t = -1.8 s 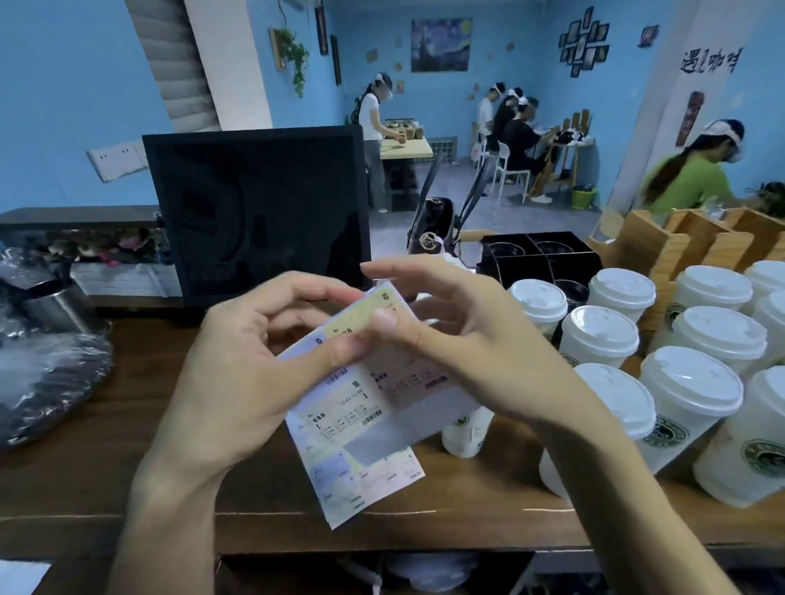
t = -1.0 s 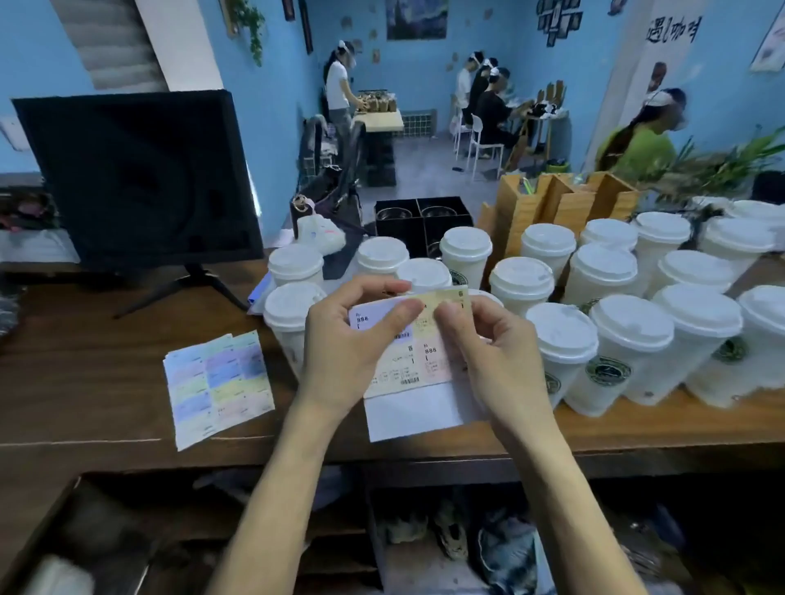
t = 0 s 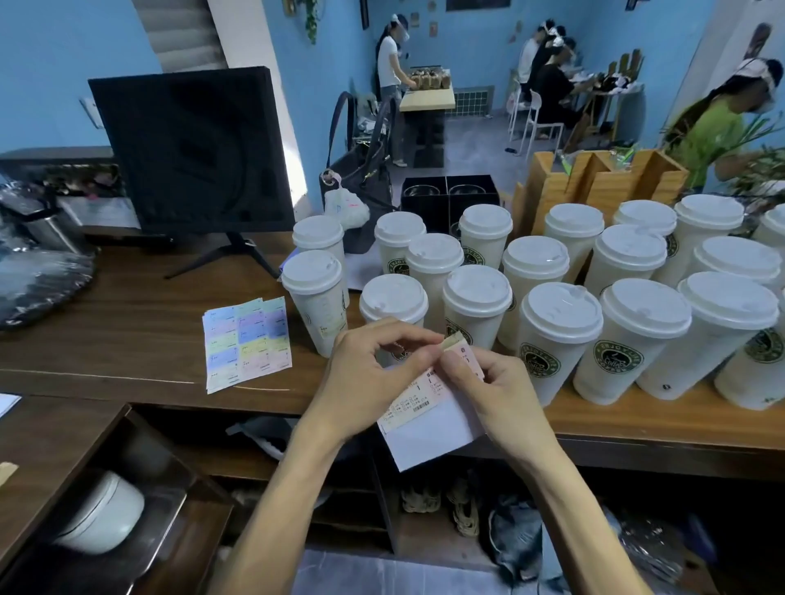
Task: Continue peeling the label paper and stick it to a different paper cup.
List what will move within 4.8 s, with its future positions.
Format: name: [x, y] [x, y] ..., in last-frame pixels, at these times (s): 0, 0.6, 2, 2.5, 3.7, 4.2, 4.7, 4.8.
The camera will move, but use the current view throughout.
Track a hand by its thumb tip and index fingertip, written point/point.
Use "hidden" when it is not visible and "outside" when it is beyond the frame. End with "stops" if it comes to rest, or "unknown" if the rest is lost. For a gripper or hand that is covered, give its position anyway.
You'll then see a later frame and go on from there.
white backing sheet with labels: [429, 407] [418, 426] [419, 453] [416, 446] [427, 437] [429, 430] stops
yellow label sticker: [451, 341] [445, 369] [442, 385] [439, 382] hidden hidden [440, 368] [440, 368]
left hand: [433, 347]/[439, 339] [420, 367]/[427, 372] [434, 392]/[438, 394] [421, 381]/[431, 385] [423, 382]/[427, 391] [422, 381]/[430, 384] [414, 377]/[422, 381] [414, 383]/[420, 381]
right hand: [444, 352]/[429, 368] [432, 377]/[425, 402] [424, 405]/[416, 423] [420, 400]/[411, 417] [435, 401]/[427, 404] [438, 391]/[426, 399] [439, 388]/[424, 392] [437, 387]/[422, 391]

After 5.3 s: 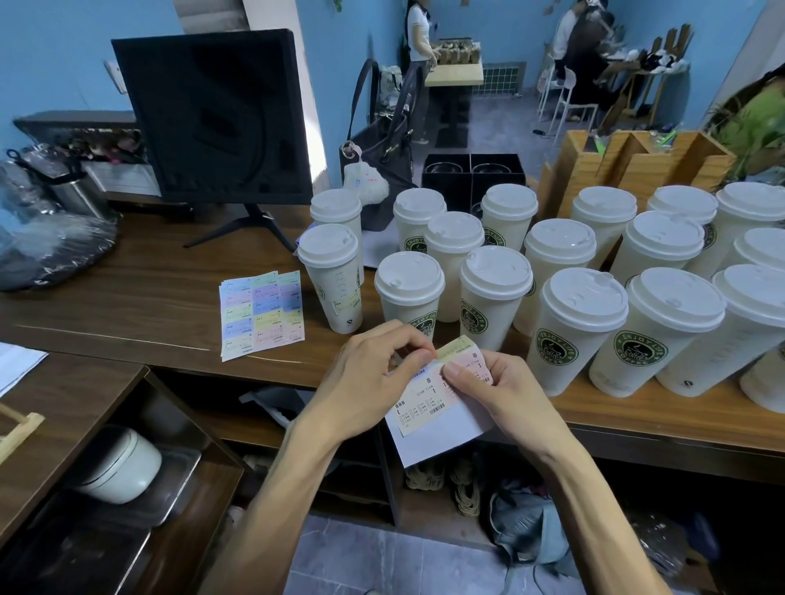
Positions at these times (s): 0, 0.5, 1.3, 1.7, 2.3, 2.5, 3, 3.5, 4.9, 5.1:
white backing sheet with labels: [438, 407] [437, 414] [439, 407] [438, 410] [447, 415] [441, 415] [412, 389] [401, 384] [450, 378] [433, 388]
yellow label sticker: [451, 348] [433, 341] [431, 341] [430, 354] [402, 359] [389, 353] [378, 344] [387, 338] [393, 289] [398, 284]
purple label sticker: [399, 383] [401, 392] [404, 387] [406, 394] [420, 401] [415, 403] [388, 392] [376, 383] hidden [424, 394]
white lidded paper cup with green logo: [410, 298] [410, 298] [410, 298] [410, 298] [410, 298] [410, 298] [410, 298] [396, 302] [383, 291] [389, 285]
left hand: [428, 353]/[431, 359] [416, 324]/[419, 335] [414, 312]/[413, 349] [419, 356]/[412, 342] [390, 357]/[390, 342] [377, 346]/[377, 334] [368, 341]/[367, 334] [378, 339]/[374, 333] [390, 294]/[360, 263] [397, 295]/[364, 259]
right hand: [448, 366]/[432, 371] [442, 380]/[427, 368] [442, 376]/[433, 365] [442, 382]/[436, 378] [462, 395]/[467, 355] [455, 392]/[462, 355] [424, 373]/[422, 377] [410, 359]/[407, 359] [443, 297]/[448, 340] [414, 293]/[442, 331]

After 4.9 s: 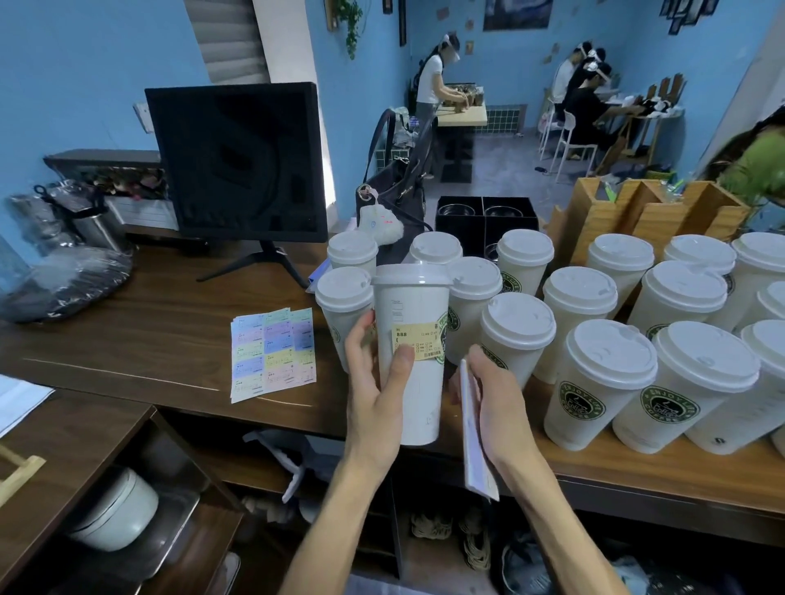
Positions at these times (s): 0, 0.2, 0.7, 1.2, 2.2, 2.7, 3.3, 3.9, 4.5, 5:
white backing sheet with labels: [475, 436] [459, 449] [441, 443] [434, 447] [430, 456] [395, 456] [374, 458] [399, 446] [424, 393] [458, 373]
yellow label sticker: [417, 342] [424, 340] [431, 336] [422, 339] [416, 379] [358, 378] [341, 377] stops
purple label sticker: hidden [449, 455] [437, 449] [429, 453] [423, 475] [389, 474] [366, 474] [392, 460] [389, 356] [424, 354]
white lidded paper cup with green logo: [413, 352] [421, 348] [433, 337] [424, 342] [404, 355] [353, 354] [329, 352] stops
left hand: [413, 346]/[381, 312] [421, 348]/[387, 310] [417, 333]/[391, 295] [419, 337]/[387, 300] [425, 389]/[381, 333] [366, 385]/[329, 339] [345, 390]/[311, 343] [387, 435]/[365, 405] [410, 348]/[406, 338] [447, 347]/[445, 340]
right hand: [465, 349]/[472, 394] [439, 348]/[466, 384] [438, 335]/[477, 282] [443, 338]/[464, 293] [441, 366]/[440, 325] [373, 377]/[380, 338] [352, 380]/[364, 345] [403, 357]/[404, 352] [412, 405]/[411, 379] [454, 363]/[445, 346]

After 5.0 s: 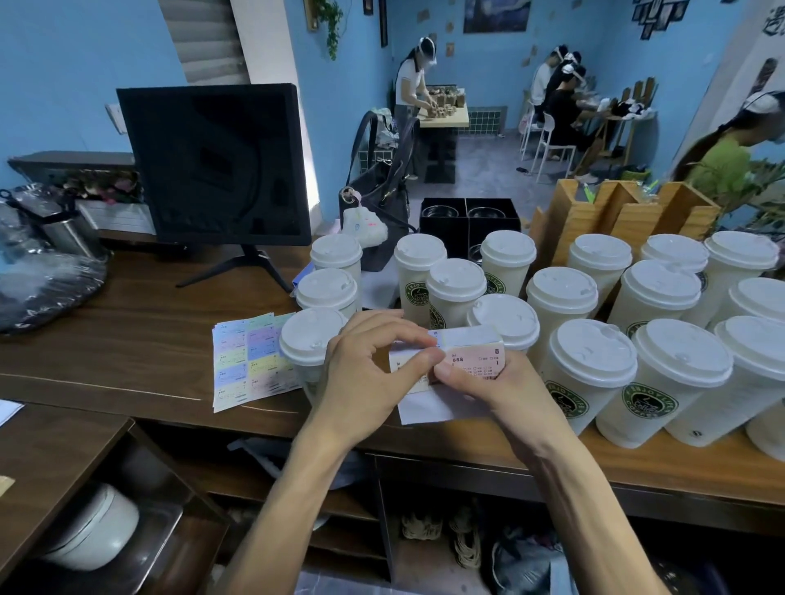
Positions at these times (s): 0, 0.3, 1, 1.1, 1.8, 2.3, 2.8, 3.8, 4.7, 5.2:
white backing sheet with labels: [444, 377] [451, 383] [441, 407] [443, 408] [448, 405] [429, 425] [397, 424] [402, 427] stops
purple label sticker: [410, 358] hidden hidden hidden [415, 353] [406, 349] [412, 363] [442, 395] [497, 443] [496, 431]
white lidded paper cup with green logo: [503, 330] [503, 330] [503, 330] [503, 330] [503, 330] [503, 330] [503, 330] [503, 330] [498, 348] [480, 339]
left hand: [433, 351]/[431, 343] [435, 343]/[438, 351] [429, 352]/[435, 359] [427, 351]/[433, 360] [414, 326]/[421, 334] [406, 328]/[412, 334] [411, 350]/[410, 358] [423, 357]/[426, 360] [502, 400]/[461, 345] [488, 390]/[454, 347]
right hand: [440, 367]/[431, 349] [440, 362]/[435, 364] [437, 375]/[433, 375] [436, 380]/[432, 377] [442, 392]/[438, 385] [438, 406]/[429, 410] [408, 412]/[423, 372] [455, 389]/[450, 397] [507, 438]/[503, 446] [508, 427]/[503, 431]

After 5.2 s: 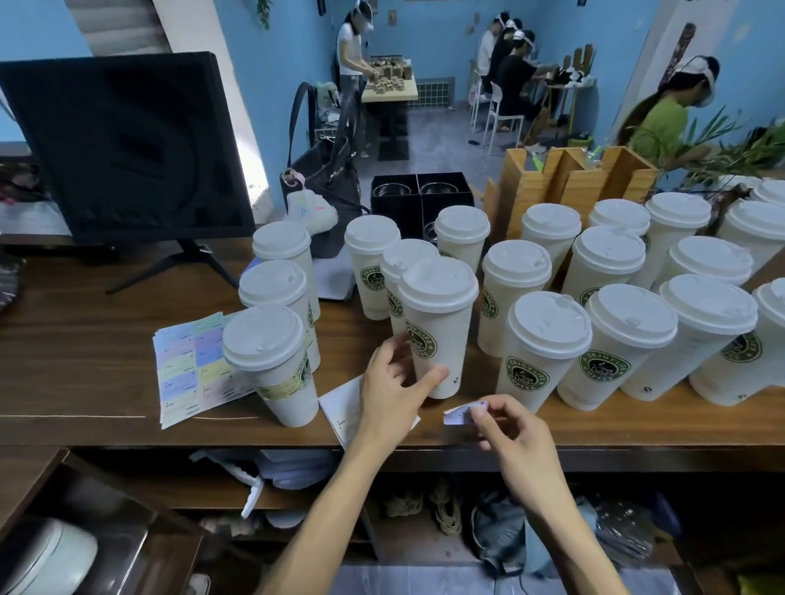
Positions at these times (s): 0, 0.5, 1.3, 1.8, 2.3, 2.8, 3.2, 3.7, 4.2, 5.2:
purple label sticker: [462, 413] [418, 357] [398, 354] [390, 351] [398, 351] [409, 357] [406, 358] [402, 353] [445, 360] [452, 371]
white lidded paper cup with green logo: [438, 325] [383, 320] [372, 339] [378, 335] [393, 338] [401, 336] [402, 335] [400, 335] [433, 325] [448, 335]
left hand: [451, 373]/[415, 333] [395, 360]/[375, 328] [384, 371]/[366, 337] [375, 355]/[376, 337] [378, 337]/[388, 330] [393, 338]/[390, 323] [393, 347]/[386, 327] [388, 343]/[398, 337] [426, 360]/[403, 324] [430, 421]/[401, 357]
right hand: [474, 408]/[469, 413] [429, 350]/[429, 353] [376, 349]/[402, 351] [400, 337]/[412, 293] [419, 340]/[425, 302] [438, 340]/[438, 303] [424, 343]/[435, 304] [424, 347]/[432, 310] [420, 354]/[456, 311] [432, 363]/[478, 333]

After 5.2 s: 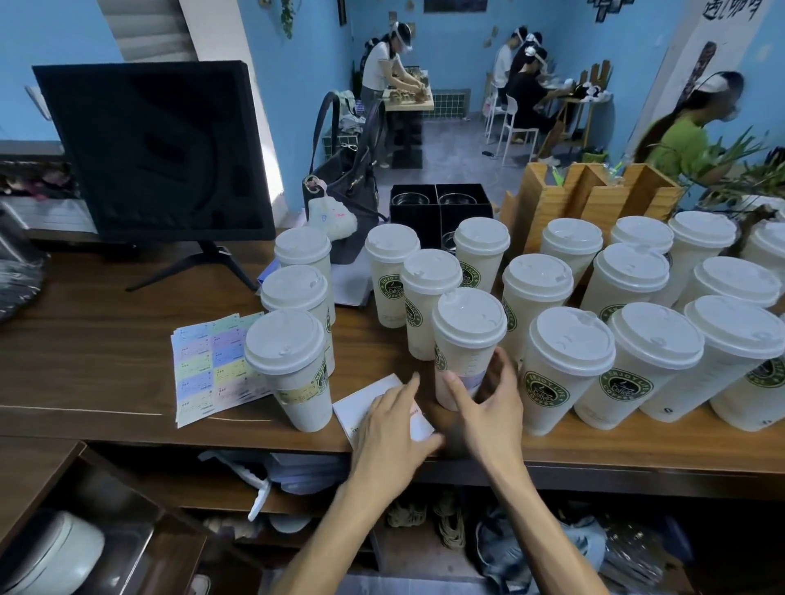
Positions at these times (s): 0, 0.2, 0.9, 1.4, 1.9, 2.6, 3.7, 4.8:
white backing sheet with labels: [375, 411] [380, 413] [401, 443] [442, 431] [398, 423] [417, 439] [465, 477] [477, 483]
purple label sticker: [469, 383] [467, 380] [422, 368] [369, 375] stops
white lidded paper cup with green logo: [466, 346] [464, 346] [410, 331] [358, 344] stops
left hand: [445, 433]/[417, 366] [423, 467]/[402, 391] [405, 478]/[441, 448] [426, 504]/[442, 448] [415, 478]/[435, 459] [438, 477]/[441, 432] [441, 407]/[447, 394] [435, 390]/[432, 371]
right hand: [449, 374]/[495, 345] [444, 374]/[492, 344] [395, 372]/[435, 326] [347, 374]/[384, 335] [375, 390]/[405, 345] [442, 409]/[451, 412] [460, 415]/[454, 397] [471, 385]/[466, 376]

